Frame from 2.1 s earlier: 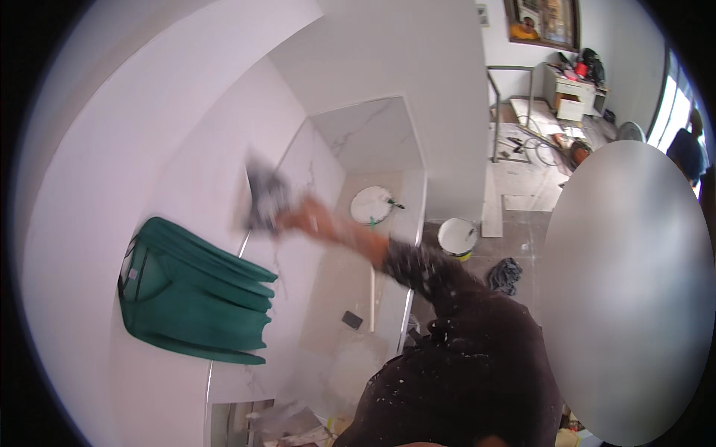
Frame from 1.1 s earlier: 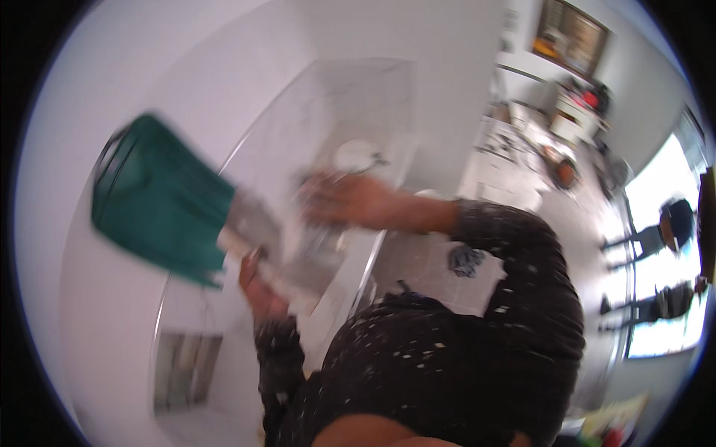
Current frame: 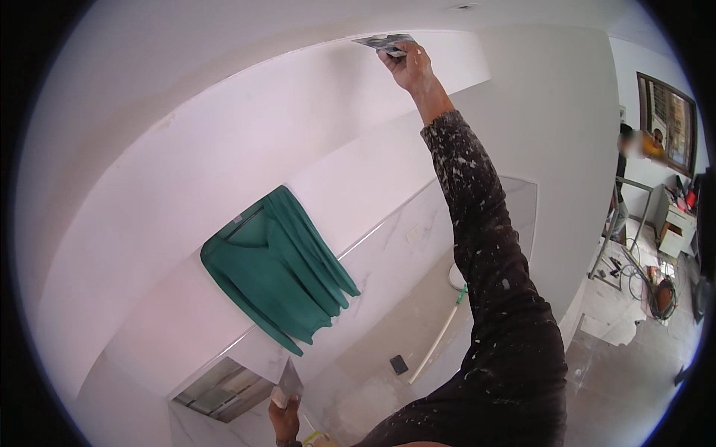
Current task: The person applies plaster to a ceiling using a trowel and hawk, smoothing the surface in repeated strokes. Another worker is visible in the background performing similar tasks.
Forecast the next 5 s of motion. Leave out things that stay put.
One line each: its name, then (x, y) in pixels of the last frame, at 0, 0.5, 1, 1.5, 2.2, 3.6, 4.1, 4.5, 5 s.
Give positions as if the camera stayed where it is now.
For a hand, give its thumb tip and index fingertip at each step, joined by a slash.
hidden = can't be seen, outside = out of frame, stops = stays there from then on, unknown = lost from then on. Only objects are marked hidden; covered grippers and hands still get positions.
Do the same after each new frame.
small plaster-stained metal scraper: (385, 42) (409, 38) (321, 29) (361, 52) (361, 31) (243, 394) (225, 321) (261, 196) (359, 18)
wide scraper with wooden grip: (288, 383) (276, 409) (268, 425) (269, 428) (265, 433) (222, 408) (187, 373) (221, 346) (209, 357)
left hand: (296, 397)/(289, 386) (281, 416)/(273, 410) (273, 430)/(264, 425) (272, 434)/(263, 427) (269, 440)/(259, 438) (205, 414)/(206, 388) (203, 387)/(187, 372) (225, 363)/(217, 345) (216, 374)/(207, 359)
right hand: (402, 40)/(394, 40) (407, 41)/(402, 41) (300, 48)/(312, 33) (340, 70)/(344, 67) (342, 45)/(347, 34) (257, 379)/(221, 391) (240, 319)/(236, 319) (301, 200)/(282, 198) (344, 33)/(344, 33)

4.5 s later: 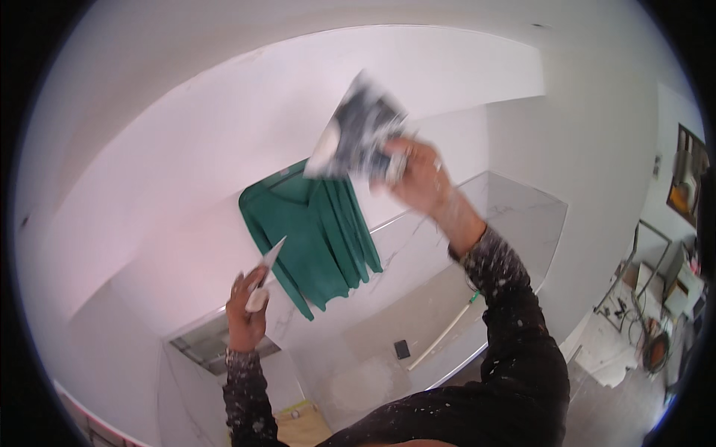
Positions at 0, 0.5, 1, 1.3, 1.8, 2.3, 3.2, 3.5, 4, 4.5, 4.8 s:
small plaster-stained metal scraper: (358, 132) (446, 14) (462, 28) (440, 4) outside (445, 31) (444, 18) (394, 13) (310, 13) (224, 32) (129, 111)
wide scraper with wooden grip: (265, 274) (242, 288) (188, 333) (161, 378) (174, 411) (187, 406) (172, 389) (166, 425) outside outside (184, 443)
left hand: (264, 292)/(261, 273) (247, 306)/(239, 291) (194, 350)/(187, 340) (168, 394)/(166, 386) (178, 429)/(175, 419) (187, 418)/(175, 408) (168, 407)/(171, 405) (165, 441)/(158, 433) outside outside outside/(168, 445)
right hand: (394, 143)/(377, 138) (431, 23)/(431, 23) (453, 32)/(450, 28) (420, 8)/(428, 3) outside (428, 43)/(426, 38) (442, 22)/(440, 13) (378, 14)/(393, 11) (285, 27)/(325, 6) (204, 49)/(244, 20) (120, 141)/(126, 123)

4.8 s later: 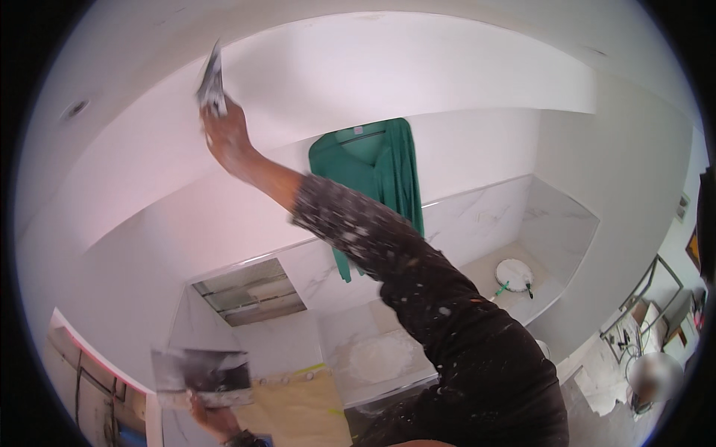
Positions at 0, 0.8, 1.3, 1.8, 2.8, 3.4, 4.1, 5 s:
small plaster-stained metal scraper: (213, 80) (343, 228) (371, 210) (578, 28) (547, 22) (495, 0) outside outside
wide scraper with wooden grip: (202, 377) (214, 304) (288, 297) (240, 350) (236, 346) (211, 368) (188, 409) (195, 432)
left hand: (189, 395)/(186, 378) (220, 344)/(205, 318) (295, 312)/(286, 285) (251, 370)/(242, 357) (244, 361)/(238, 356) (216, 386)/(210, 376) (198, 426)/(189, 415) (209, 443)/(202, 436)
right hand: (203, 105)/(208, 90) (362, 241)/(346, 235) (410, 236)/(392, 197) (555, 29)/(557, 29) (526, 27)/(521, 26) (474, 1)/outside outside outside

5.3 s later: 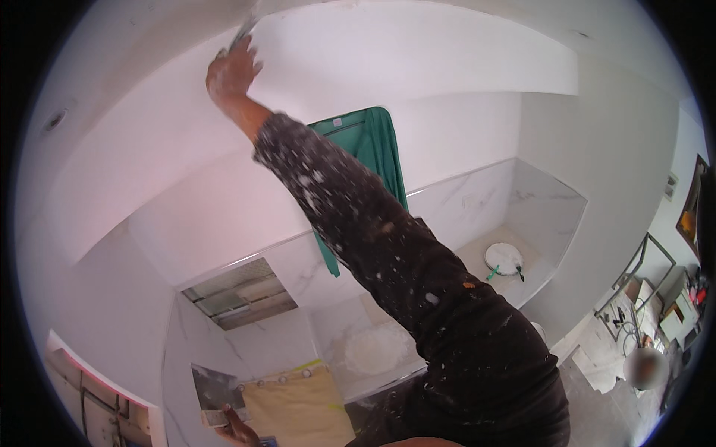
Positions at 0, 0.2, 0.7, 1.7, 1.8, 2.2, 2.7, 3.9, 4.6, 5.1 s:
small plaster-stained metal scraper: (243, 34) (190, 148) (308, 279) (491, 18) (485, 27) (463, 34) (428, 37) (443, 128) (448, 52) (443, 39)
wide scraper with wooden grip: (219, 394) (230, 375) (278, 311) (227, 318) (248, 310) (319, 326) (379, 350) (415, 234) (396, 247) (393, 247)
left hand: (229, 411)/(221, 405) (217, 395)/(215, 377) (248, 312)/(257, 286) (201, 321)/(202, 295) (218, 315)/(217, 288) (299, 332)/(281, 304) (387, 349)/(350, 348) (405, 230)/(397, 216) (388, 246)/(377, 235) (384, 249)/(376, 235)
right hand: (222, 56)/(244, 40) (205, 174)/(192, 164) (330, 263)/(299, 271) (470, 34)/(468, 27) (460, 37)/(465, 28) (447, 40)/(465, 37) (415, 45)/(437, 40) (453, 139)/(442, 126) (447, 64)/(446, 48) (457, 53)/(446, 39)

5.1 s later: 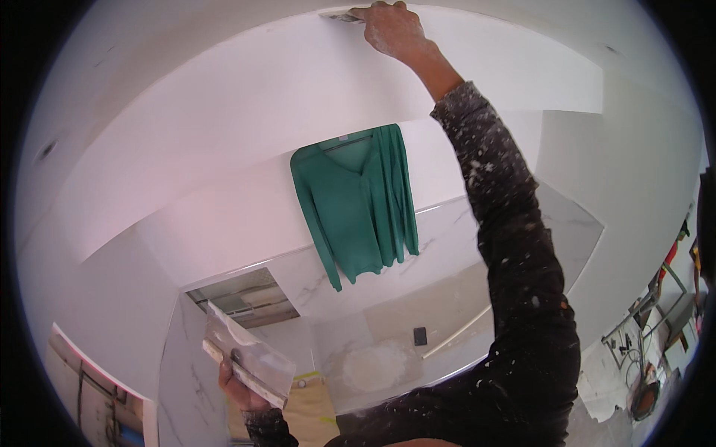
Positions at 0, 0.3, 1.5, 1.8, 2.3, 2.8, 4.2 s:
small plaster-stained metal scraper: (345, 16) (387, 39) (426, 12) (428, 6) (447, 15) (469, 5) (344, 41)
wide scraper with wooden grip: (248, 355) (251, 352) (253, 354) (254, 355) (259, 358) (264, 354) (288, 348)
left hand: (225, 360)/(232, 338) (226, 356)/(234, 334) (227, 359)/(236, 335) (229, 361)/(237, 336) (241, 361)/(250, 343) (249, 364)/(260, 348) (264, 358)/(264, 336)
right hand: (379, 31)/(354, 14) (404, 62)/(386, 32) (441, 34)/(425, 5) (440, 27)/outside (457, 22)/(438, 5) (482, 28)/outside (358, 60)/(338, 37)

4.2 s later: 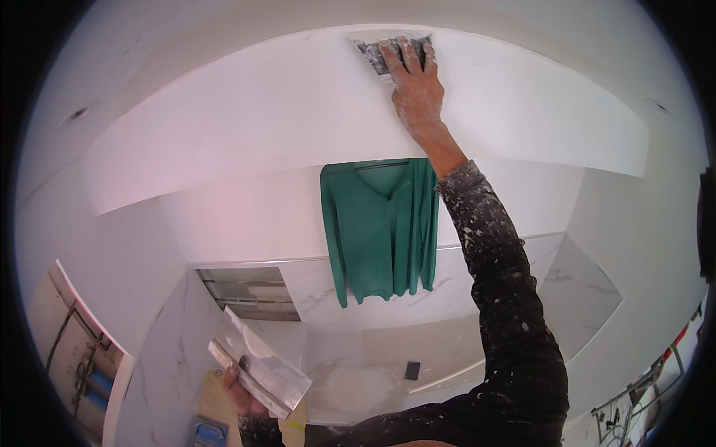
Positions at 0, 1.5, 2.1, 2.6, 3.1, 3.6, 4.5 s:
small plaster-stained metal scraper: (392, 54) (496, 65) (561, 66) (517, 248) (384, 357) (280, 330) (291, 103)
wide scraper with wooden grip: (260, 363) (243, 364) (261, 352) (284, 356) (268, 357) (213, 339) (195, 413)
left hand: (232, 366)/(241, 344) (228, 361)/(237, 362) (243, 346)/(251, 352) (262, 359)/(269, 346) (259, 368)/(258, 355) (232, 354)/(219, 345) (208, 418)/(193, 405)
right hand: (405, 78)/(385, 47) (512, 94)/(498, 56) (569, 92)/(566, 62) (529, 254)/(512, 246) (393, 372)/(389, 363) (304, 327)/(293, 326) (276, 112)/(283, 102)

